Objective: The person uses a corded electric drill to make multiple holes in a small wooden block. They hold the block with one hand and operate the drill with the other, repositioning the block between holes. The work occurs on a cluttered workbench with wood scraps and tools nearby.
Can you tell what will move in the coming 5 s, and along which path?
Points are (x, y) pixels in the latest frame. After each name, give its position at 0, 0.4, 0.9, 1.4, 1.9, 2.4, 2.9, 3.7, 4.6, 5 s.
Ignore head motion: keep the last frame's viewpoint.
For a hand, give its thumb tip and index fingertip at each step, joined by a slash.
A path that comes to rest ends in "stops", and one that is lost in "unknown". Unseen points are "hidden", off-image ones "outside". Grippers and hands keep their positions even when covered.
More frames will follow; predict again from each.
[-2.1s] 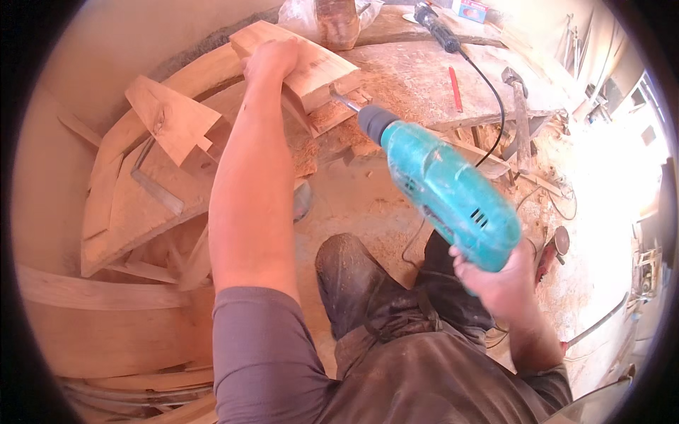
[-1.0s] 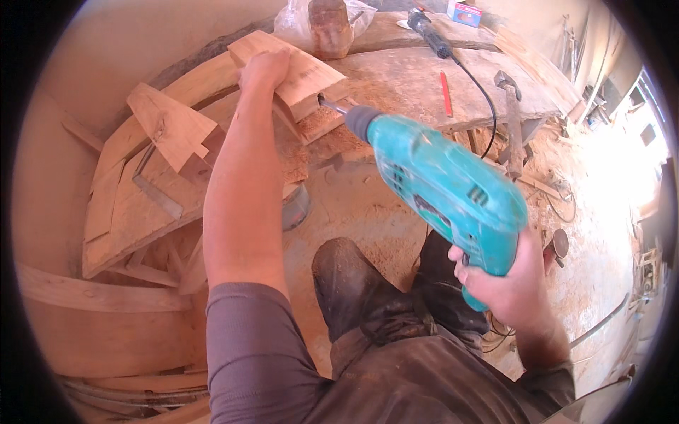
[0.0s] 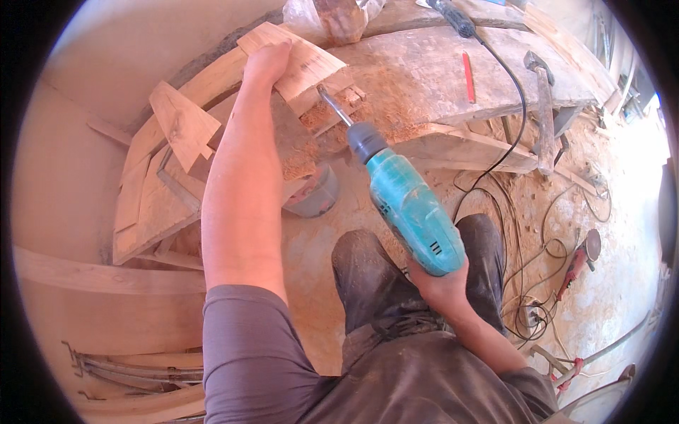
teal corded electric drill: (411, 205) (416, 219) (414, 217) (438, 187) (448, 133) (481, 174) (450, 184) (428, 207) (419, 212) (415, 210)
wooden block with tenon and drilled holes: (299, 69) (302, 69) (303, 68) (307, 65) (308, 64) (312, 63) (311, 62) (302, 69) stops
right hand: (413, 264)/(427, 225) (418, 268)/(435, 226) (418, 275)/(437, 227) (486, 265)/(503, 169) (550, 216)/(521, 74) (530, 268)/(551, 165) (481, 253)/(497, 185) (433, 272)/(455, 219) (426, 263)/(443, 224) (423, 257)/(437, 226)

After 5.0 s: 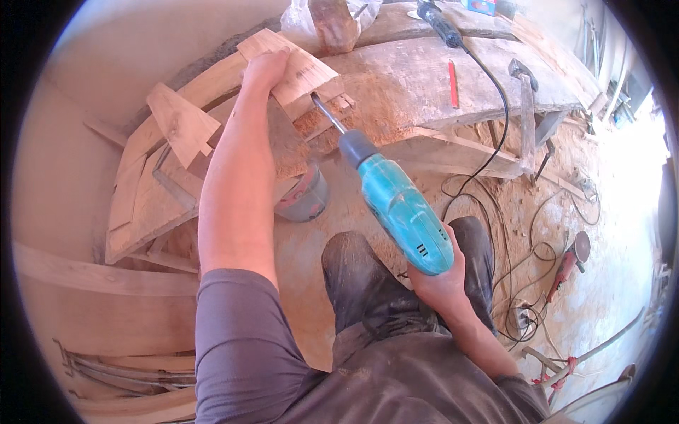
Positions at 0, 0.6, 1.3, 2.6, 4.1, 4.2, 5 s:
right hand: (410, 253)/(423, 223) (414, 249)/(427, 219) (416, 252)/(430, 225) (418, 259)/(433, 226) (410, 261)/(425, 225) (407, 256)/(423, 220) (397, 260)/(417, 221)

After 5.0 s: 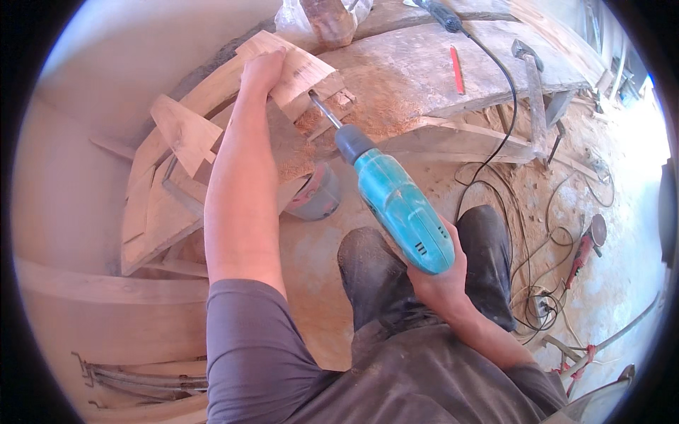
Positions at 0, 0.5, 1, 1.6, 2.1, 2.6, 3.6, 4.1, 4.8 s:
teal corded electric drill: (401, 207) (410, 222) (411, 223) (405, 213) (425, 229) (455, 232) (420, 197) (414, 202) (421, 205)
right hand: (411, 255)/(428, 213) (412, 264)/(435, 227) (411, 269)/(439, 229) (408, 261)/(431, 221) (433, 285)/(457, 238) (453, 287)/(478, 244) (426, 261)/(442, 209) (420, 252)/(436, 219) (432, 271)/(453, 218)

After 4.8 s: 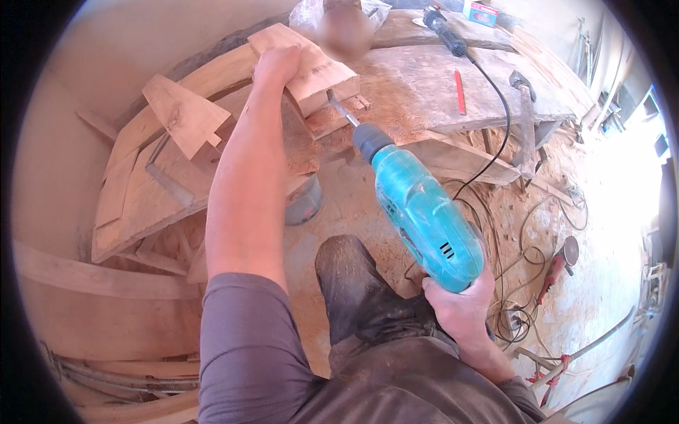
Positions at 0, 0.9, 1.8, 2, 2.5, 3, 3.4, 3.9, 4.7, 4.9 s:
teal corded electric drill: (424, 212) (446, 203) (422, 208) (424, 213) (451, 240) (475, 208) (473, 197) (474, 176) (478, 194) (480, 198)
wooden block with tenon and drilled holes: (311, 73) (311, 72) (309, 73) (309, 73) (293, 75) (302, 71) (300, 73) (303, 75) stops
left hand: (296, 47)/(287, 52) (297, 47)/(287, 51) (296, 47)/(282, 51) (296, 46)/(282, 51) (290, 48)/(273, 59) (334, 84)/(271, 69) (277, 133)/(236, 101) (286, 72)/(284, 82) (278, 51)/(278, 60) (298, 52)/(263, 57)
right hand: (431, 274)/(452, 225) (467, 275)/(488, 216) (423, 273)/(437, 231) (423, 282)/(442, 233) (442, 303)/(467, 260) (472, 260)/(472, 227) (473, 249)/(471, 214) (470, 221)/(466, 195) (473, 240)/(467, 216) (474, 242)/(468, 218)

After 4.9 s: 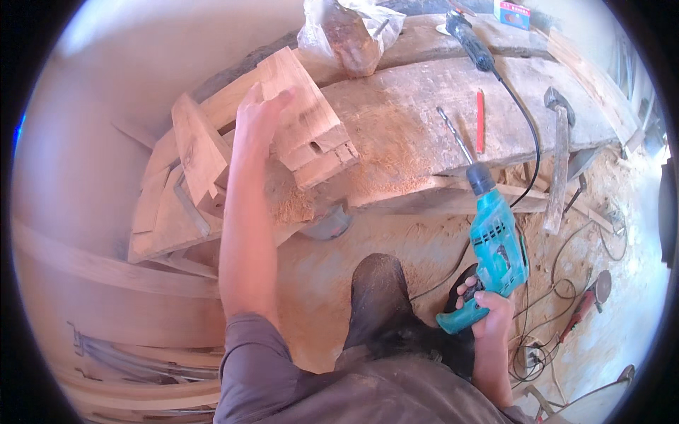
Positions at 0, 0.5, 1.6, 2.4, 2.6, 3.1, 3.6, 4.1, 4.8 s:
teal corded electric drill: (496, 246) (496, 241) (493, 249) (469, 246) (469, 244) (466, 246) (470, 249) stops
wooden block with tenon and drilled holes: (304, 114) (299, 108) (276, 129) (288, 143) (290, 146) (281, 158) (274, 167) (280, 146) (294, 149)
left hand: (293, 89)/(266, 90) (318, 96)/(295, 104) (310, 121)/(261, 116) (296, 122)/(276, 129) (295, 122)/(274, 128) (242, 144)/(261, 142) (229, 162)/(250, 158) (248, 129)/(260, 129) (306, 99)/(268, 103)
right hand: (480, 297)/(481, 267) (482, 290)/(481, 259) (476, 299)/(482, 270) (459, 295)/(457, 269) (460, 294)/(457, 267) (457, 295)/(455, 271) (464, 297)/(458, 268) stops

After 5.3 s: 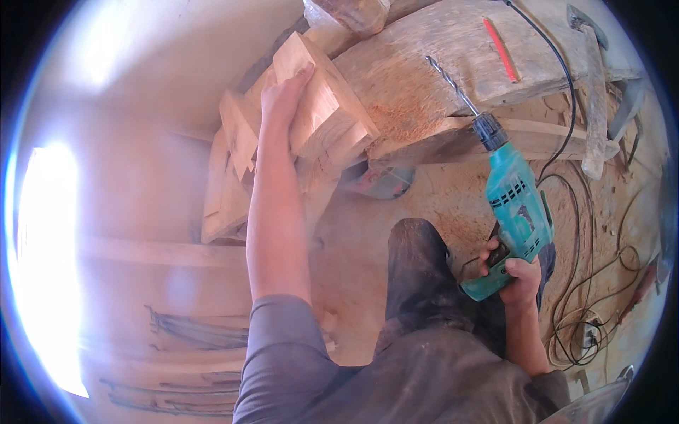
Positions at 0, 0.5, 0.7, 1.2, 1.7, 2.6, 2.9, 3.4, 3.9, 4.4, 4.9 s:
teal corded electric drill: (518, 205) (526, 221) (516, 241) (492, 236) (489, 223) (461, 229) (443, 234) (446, 235) (441, 238) (451, 236) (450, 236)
wooden block with tenon and drilled holes: (321, 100) (333, 93) (341, 88) (356, 73) (368, 67) (366, 62) stops
left hand: (311, 65)/(280, 75) (324, 64)/(306, 74) (329, 62)/(305, 66) (343, 48)/(341, 62) (360, 38)/(349, 32) (361, 34)/(350, 30) stops
right hand: (510, 262)/(501, 231) (511, 284)/(509, 248) (492, 304)/(499, 267) (472, 296)/(479, 263) (470, 278)/(494, 236) (450, 276)/(481, 237) (444, 278)/(476, 236) (448, 280)/(475, 237) stops

